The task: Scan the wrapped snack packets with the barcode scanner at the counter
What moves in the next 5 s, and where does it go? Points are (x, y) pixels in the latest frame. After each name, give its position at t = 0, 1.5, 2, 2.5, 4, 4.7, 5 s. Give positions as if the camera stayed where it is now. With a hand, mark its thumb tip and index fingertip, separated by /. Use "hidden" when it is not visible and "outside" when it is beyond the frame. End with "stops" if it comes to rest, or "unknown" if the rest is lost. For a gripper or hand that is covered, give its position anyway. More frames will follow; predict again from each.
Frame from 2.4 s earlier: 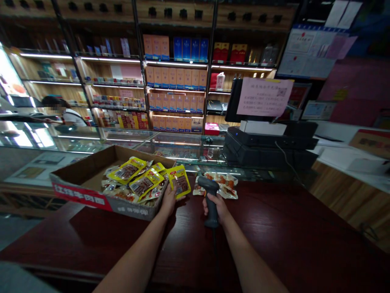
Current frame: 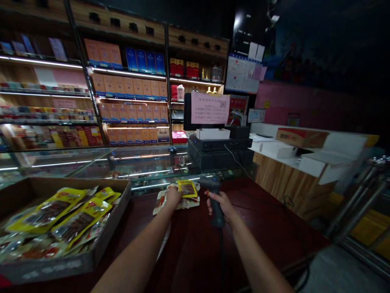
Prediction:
dark gray barcode scanner: (214, 198) (163, 219) (162, 223) (160, 229) (213, 199) (202, 203) (174, 210)
yellow packet of brown snack sticks: (187, 189) (194, 194) stops
yellow packet of brown snack sticks: (49, 209) (57, 192) (134, 212) (133, 209) (189, 189) (188, 192) (188, 192)
left hand: (185, 190)/(182, 190) (64, 192)/(65, 189) (133, 211)/(135, 208) (131, 211)/(132, 209) (184, 192)/(184, 190) (173, 189)/(170, 186) (124, 194)/(120, 194)
right hand: (209, 192)/(206, 193) (157, 215)/(155, 217) (156, 219)/(154, 220) (150, 229)/(153, 228) (207, 190)/(205, 193) (196, 196)/(195, 199) (166, 204)/(166, 207)

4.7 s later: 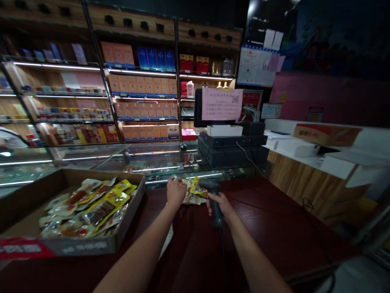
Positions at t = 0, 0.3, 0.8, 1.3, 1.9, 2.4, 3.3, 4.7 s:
dark gray barcode scanner: (214, 199) (186, 204) (172, 216) (177, 211) (174, 218) (175, 220) (204, 199) (173, 207)
yellow packet of brown snack sticks: (105, 209) (105, 209) (105, 206) (148, 193) (152, 199) (153, 200) (181, 192) (195, 190)
yellow snack packet with red picture: (125, 189) (125, 189) (125, 189) (125, 189) (125, 189) (125, 189) (125, 189) (117, 192)
left hand: (185, 184)/(182, 182) (140, 187)/(137, 186) (106, 212)/(96, 210) (145, 194)/(145, 192) (152, 202)/(151, 198) (152, 202)/(151, 197) (176, 190)/(176, 188) (117, 187)/(121, 184)
right hand: (208, 192)/(206, 195) (179, 199)/(179, 201) (165, 213)/(165, 213) (172, 207)/(169, 208) (164, 217)/(168, 217) (164, 218)/(169, 219) (198, 191)/(198, 194) (167, 202)/(167, 204)

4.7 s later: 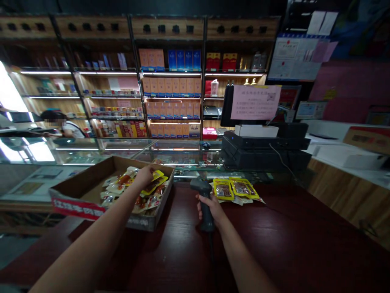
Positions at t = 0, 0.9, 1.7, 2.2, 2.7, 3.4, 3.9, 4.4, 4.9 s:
dark gray barcode scanner: (205, 201) (206, 206) (198, 216) (200, 215) (202, 212) (246, 196) (239, 199) (206, 202) (209, 206)
yellow snack packet with red picture: (155, 180) hidden hidden (172, 192) (178, 190) (212, 189) (214, 192) (199, 191) (199, 191)
yellow packet of brown snack sticks: hidden (153, 184) (153, 184) (153, 184) (153, 184) (153, 184) (153, 184) (151, 177) (150, 169)
right hand: (200, 195)/(198, 197) (201, 202)/(198, 202) (193, 216)/(189, 215) (193, 213)/(192, 214) (195, 208)/(193, 209) (240, 188)/(236, 190) (232, 190)/(229, 192) (201, 196)/(199, 198) (204, 200)/(201, 202)

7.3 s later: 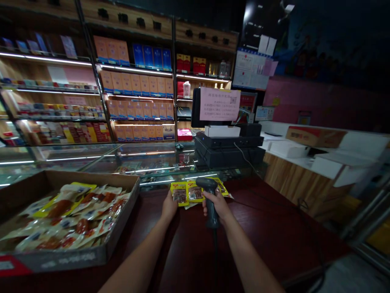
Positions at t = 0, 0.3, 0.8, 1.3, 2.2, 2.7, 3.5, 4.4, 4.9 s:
dark gray barcode scanner: (210, 200) (210, 200) (182, 208) (175, 218) (173, 220) (174, 219) (176, 220) (178, 220) (190, 206)
white and clear meat snack packet: hidden hidden hidden hidden hidden (96, 201) (142, 202) (143, 202) (162, 198)
left hand: (179, 201)/(177, 191) (183, 198)/(181, 191) (146, 188)/(146, 183) (107, 211)/(106, 204) unknown
right hand: (202, 191)/(202, 195) (203, 192)/(204, 197) (174, 200)/(175, 205) (167, 213)/(167, 214) (166, 214)/(166, 215) (166, 214)/(166, 215) (166, 214)/(168, 217) (169, 213)/(171, 217) (182, 198)/(182, 203)

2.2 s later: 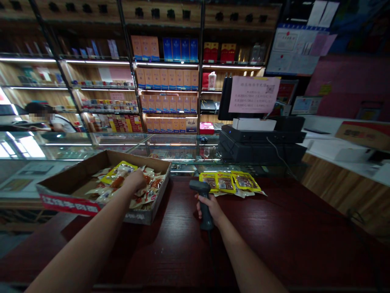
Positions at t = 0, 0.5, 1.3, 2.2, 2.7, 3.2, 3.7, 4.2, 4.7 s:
dark gray barcode scanner: (204, 202) (204, 202) (205, 203) (207, 203) (219, 193) (251, 190) (235, 192) (202, 198) (205, 198)
white and clear meat snack packet: hidden (142, 176) (176, 183) (177, 183) (192, 182) (212, 175) (208, 176) stops
right hand: (198, 195)/(196, 197) (198, 196)/(196, 197) (197, 196)/(198, 199) (199, 196)/(201, 200) (212, 184)/(211, 189) (243, 181)/(243, 185) (227, 182)/(226, 187) (196, 190)/(195, 193) (200, 192)/(198, 193)

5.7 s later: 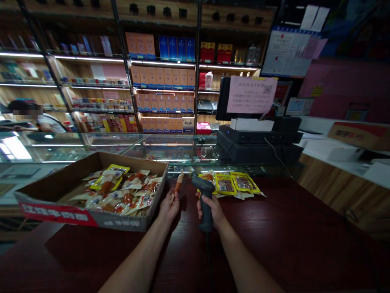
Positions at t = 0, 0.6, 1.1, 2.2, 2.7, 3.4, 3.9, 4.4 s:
dark gray barcode scanner: (205, 199) (202, 202) (207, 199) (251, 196) (252, 199) (200, 202) (200, 203) (203, 202)
white and clear meat snack packet: (179, 184) (176, 180) (176, 182) (216, 180) (218, 181) (215, 180) stops
yellow and white snack packet pair: (109, 177) (109, 177) (109, 177) (109, 177) (109, 177) (114, 176) (123, 177) (141, 160)
left hand: (174, 194)/(174, 186) (171, 188)/(176, 186) (171, 189)/(174, 189) (212, 185)/(214, 175) (212, 187)/(213, 177) (125, 175)/(117, 170) (124, 185)/(119, 185) (144, 166)/(139, 168)
right hand: (202, 195)/(197, 195) (197, 198)/(195, 198) (202, 193)/(201, 197) (246, 187)/(245, 193) (246, 191)/(243, 196) (195, 195)/(192, 196) (196, 197)/(193, 198) (198, 196)/(195, 196)

